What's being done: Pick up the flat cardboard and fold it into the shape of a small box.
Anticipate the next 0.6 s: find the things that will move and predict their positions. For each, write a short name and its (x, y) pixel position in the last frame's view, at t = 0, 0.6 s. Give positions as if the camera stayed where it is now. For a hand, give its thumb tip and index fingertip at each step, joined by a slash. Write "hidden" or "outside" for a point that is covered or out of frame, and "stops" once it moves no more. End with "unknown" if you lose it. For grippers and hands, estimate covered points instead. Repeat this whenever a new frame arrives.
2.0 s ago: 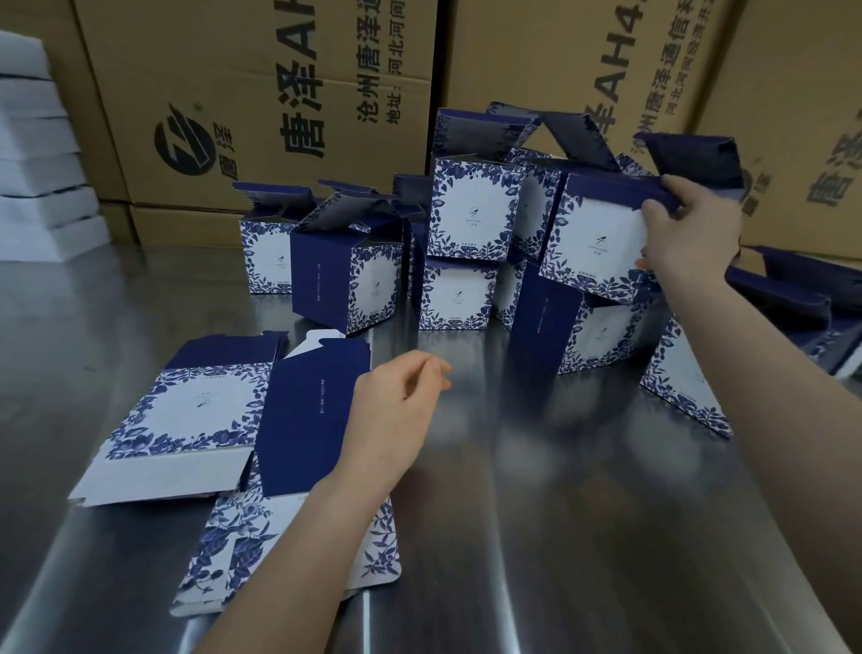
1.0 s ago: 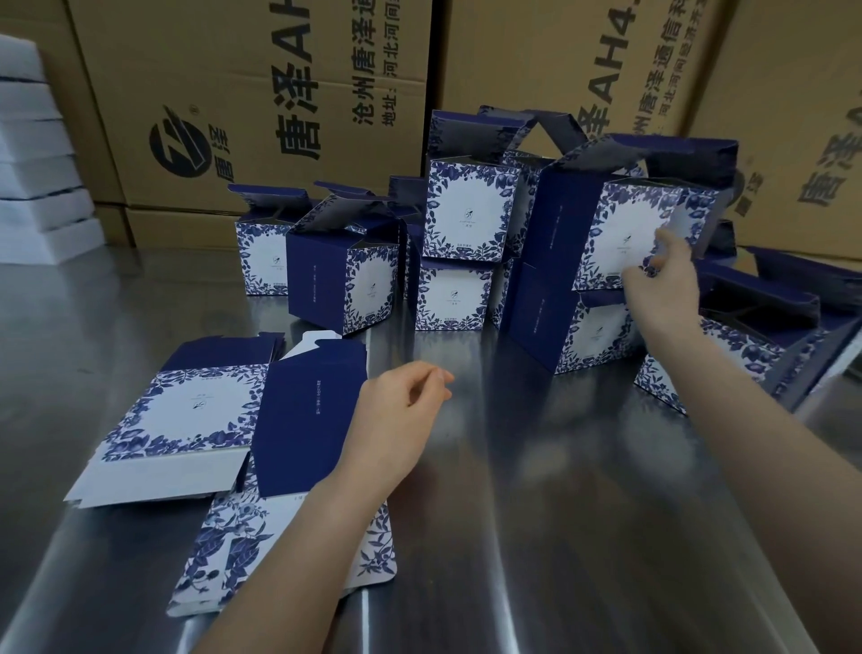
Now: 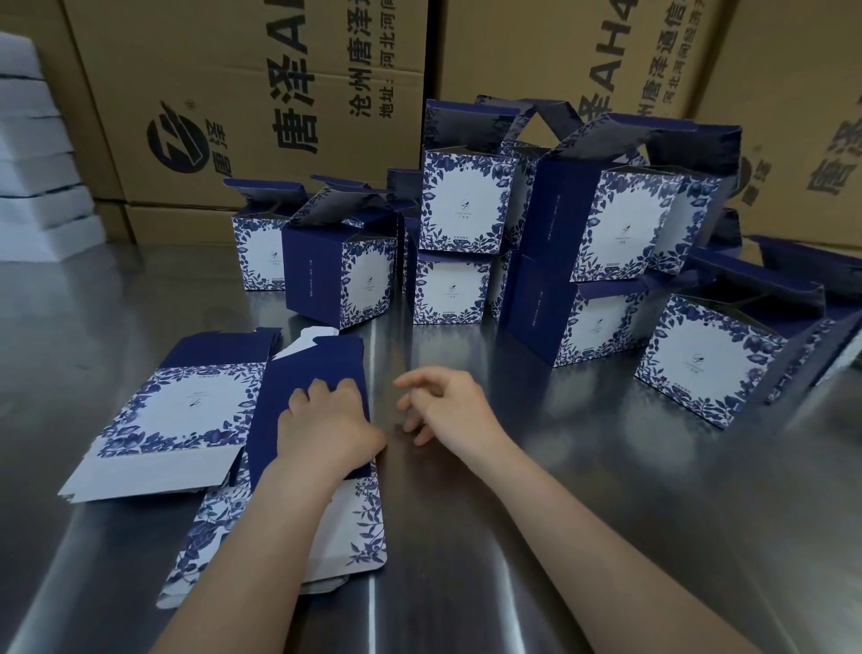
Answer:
navy and white floral cardboard box blank: (250, 426) (313, 415)
left hand: (374, 432)/(346, 390) (429, 387)/(389, 316)
right hand: (423, 399)/(395, 388) (401, 378)/(379, 370)

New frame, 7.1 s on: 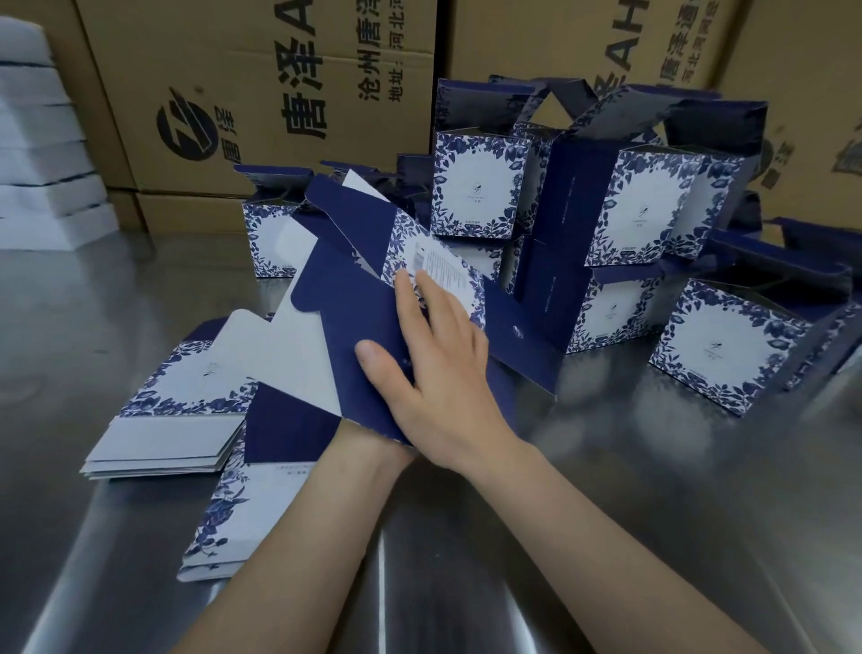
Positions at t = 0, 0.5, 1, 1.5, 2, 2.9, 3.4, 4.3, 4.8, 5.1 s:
navy and white floral cardboard box blank: (391, 317) (390, 315) (410, 277) (425, 255) (446, 261) (456, 267) stops
right hand: (367, 340)/(394, 266) (376, 338)/(397, 270) (472, 290)/(486, 239) (478, 283)/(501, 222) (508, 281)/(509, 245) (521, 281)/(539, 249) (512, 290)/(541, 267) (505, 297)/(521, 258) (502, 293)/(517, 252) (500, 290)/(520, 250)

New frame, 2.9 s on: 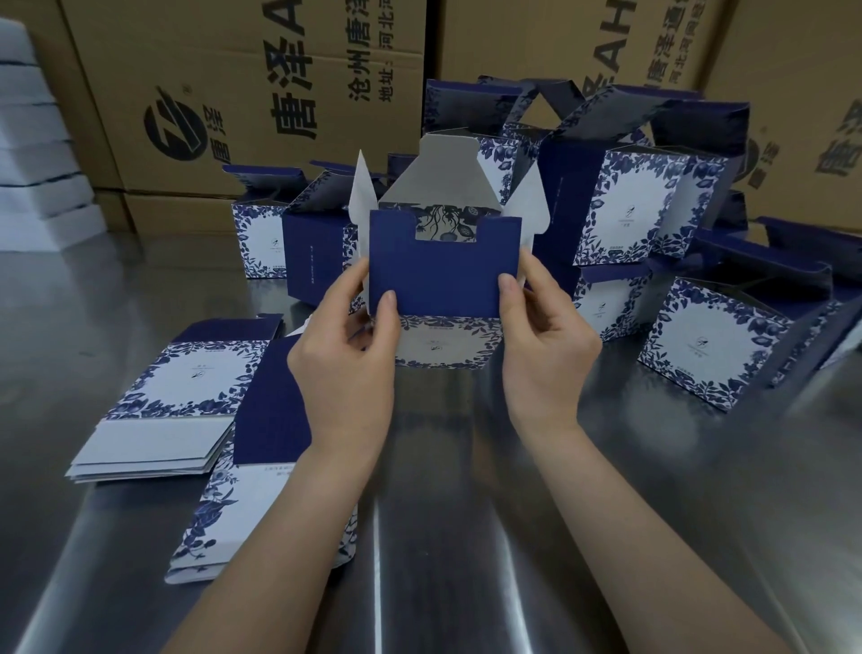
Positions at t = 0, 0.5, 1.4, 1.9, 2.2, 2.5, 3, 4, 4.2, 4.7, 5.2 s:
navy and white floral cardboard box blank: (444, 267) (442, 271) (439, 273) (440, 273) (440, 270) (441, 271) (464, 277) (468, 297) (466, 300) (471, 297) (463, 300)
left hand: (383, 294)/(363, 255) (384, 306)/(369, 284) (372, 300)/(363, 272) (377, 299)/(362, 265) (393, 299)/(367, 261) (402, 304)/(367, 257) (415, 320)/(399, 262) (419, 328)/(424, 296) (411, 328)/(416, 298) (415, 317)/(417, 293) (410, 306)/(370, 254)
right hand: (508, 280)/(526, 248) (500, 289)/(527, 267) (493, 297)/(509, 258) (490, 293)/(505, 252) (488, 289)/(508, 249) (472, 301)/(508, 252) (481, 291)/(500, 226) (554, 288)/(509, 234) (559, 287)/(508, 232) (523, 278)/(520, 223) (507, 277)/(530, 231)

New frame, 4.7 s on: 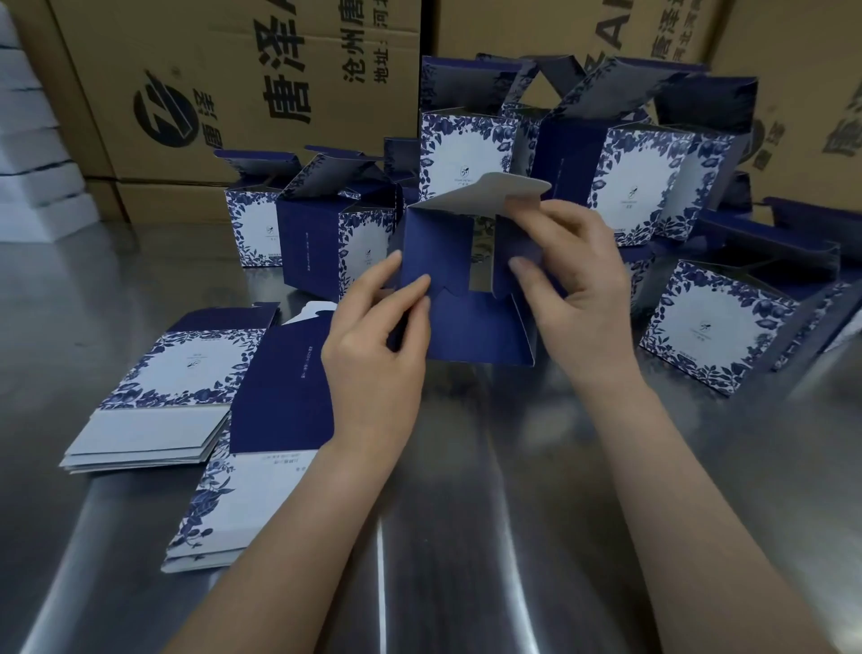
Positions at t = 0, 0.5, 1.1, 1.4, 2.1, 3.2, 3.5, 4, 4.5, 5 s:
navy and white floral cardboard box blank: (469, 281) (461, 284) (443, 300) (439, 302) (442, 315) (442, 288) (442, 290) (449, 289) (453, 294) (455, 294)
left hand: (412, 302)/(414, 277) (406, 291)/(364, 237) (365, 262)/(363, 247) (365, 265)/(368, 251) (356, 254)/(365, 270) (374, 281)/(357, 227) (373, 284)/(356, 233) (378, 294)/(366, 234) (382, 296)/(377, 214) (387, 299)/(422, 261)
right hand: (523, 260)/(519, 203) (506, 260)/(530, 212) (500, 256)/(505, 226) (504, 258)/(506, 228) (505, 258)/(504, 235) (503, 265)/(513, 212) (502, 269)/(513, 219) (503, 282)/(525, 211) (503, 287)/(496, 218) (498, 272)/(505, 212)

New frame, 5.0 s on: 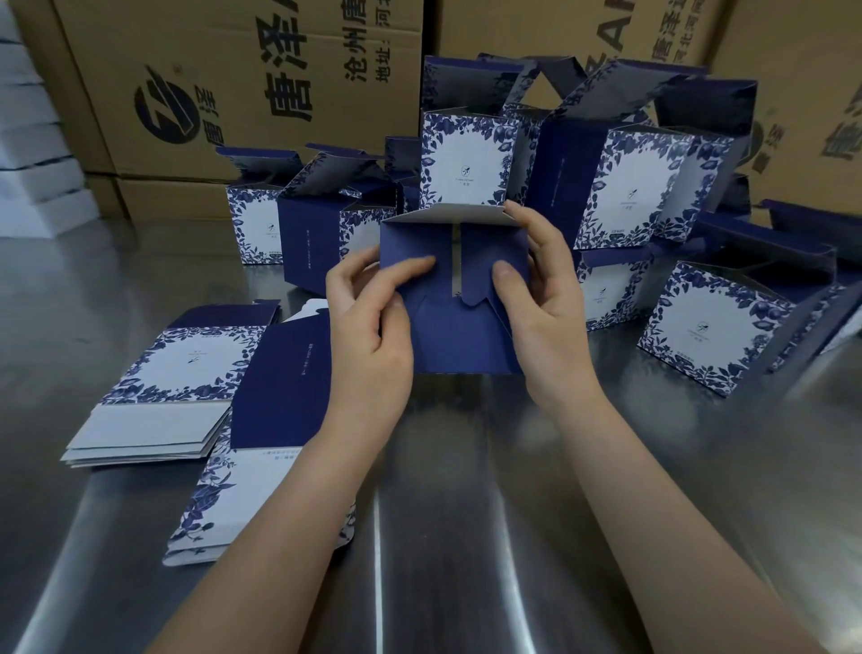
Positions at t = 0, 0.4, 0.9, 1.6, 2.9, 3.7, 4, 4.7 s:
navy and white floral cardboard box blank: (455, 293) (456, 295) (455, 298) (450, 301) (437, 320) (442, 312) (442, 301) (437, 290)
left hand: (388, 297)/(423, 259) (388, 296)/(421, 262) (391, 301)/(401, 242) (422, 303)/(383, 214) (422, 308)/(380, 244) (426, 306)/(379, 220) (429, 313)/(384, 226) (404, 322)/(412, 253)
right hand: (499, 271)/(506, 211) (496, 274)/(501, 226) (509, 256)/(502, 237) (447, 322)/(483, 219) (446, 321)/(470, 256) (452, 309)/(477, 248) (443, 292)/(475, 234) (488, 261)/(506, 258)

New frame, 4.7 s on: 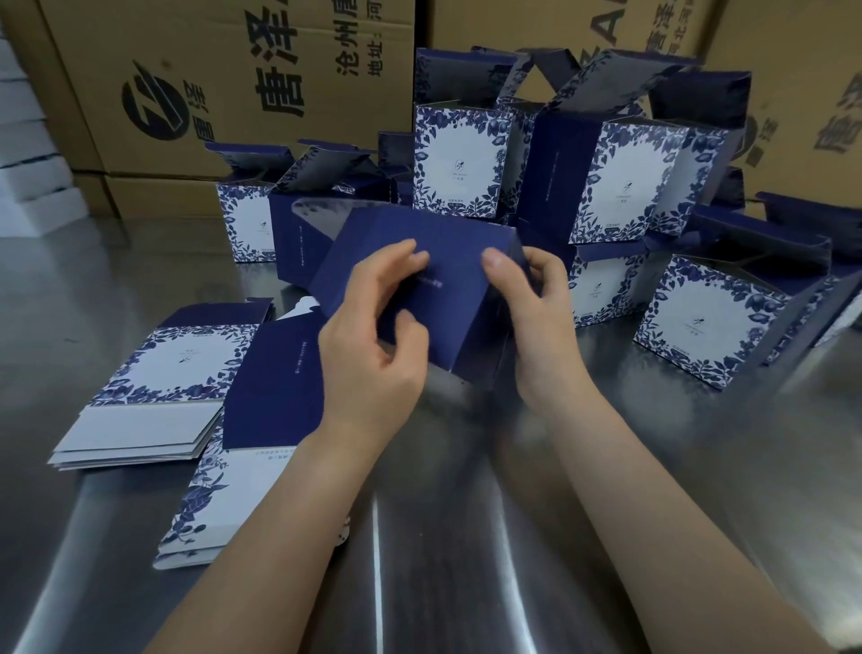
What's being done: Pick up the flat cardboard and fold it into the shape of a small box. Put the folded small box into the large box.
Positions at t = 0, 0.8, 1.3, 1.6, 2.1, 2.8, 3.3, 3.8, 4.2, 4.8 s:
navy and white floral cardboard box blank: (431, 286) (437, 274) (406, 262) (421, 258) (441, 280) (443, 278) (453, 292) (448, 295) stops
left hand: (398, 318)/(405, 248) (365, 289)/(383, 283) (334, 289)/(339, 271) (371, 322)/(364, 274) (381, 345)/(376, 288) (400, 328)/(393, 291) (389, 344)/(378, 292) (389, 346)/(382, 289) stops
right hand: (482, 255)/(501, 253) (529, 265)/(501, 270) (475, 272)/(484, 223) (468, 280)/(480, 235) (495, 286)/(507, 232) (420, 309)/(404, 277) (388, 316)/(408, 330) (395, 320)/(406, 332) (392, 331)/(401, 344) (388, 336)/(396, 348)

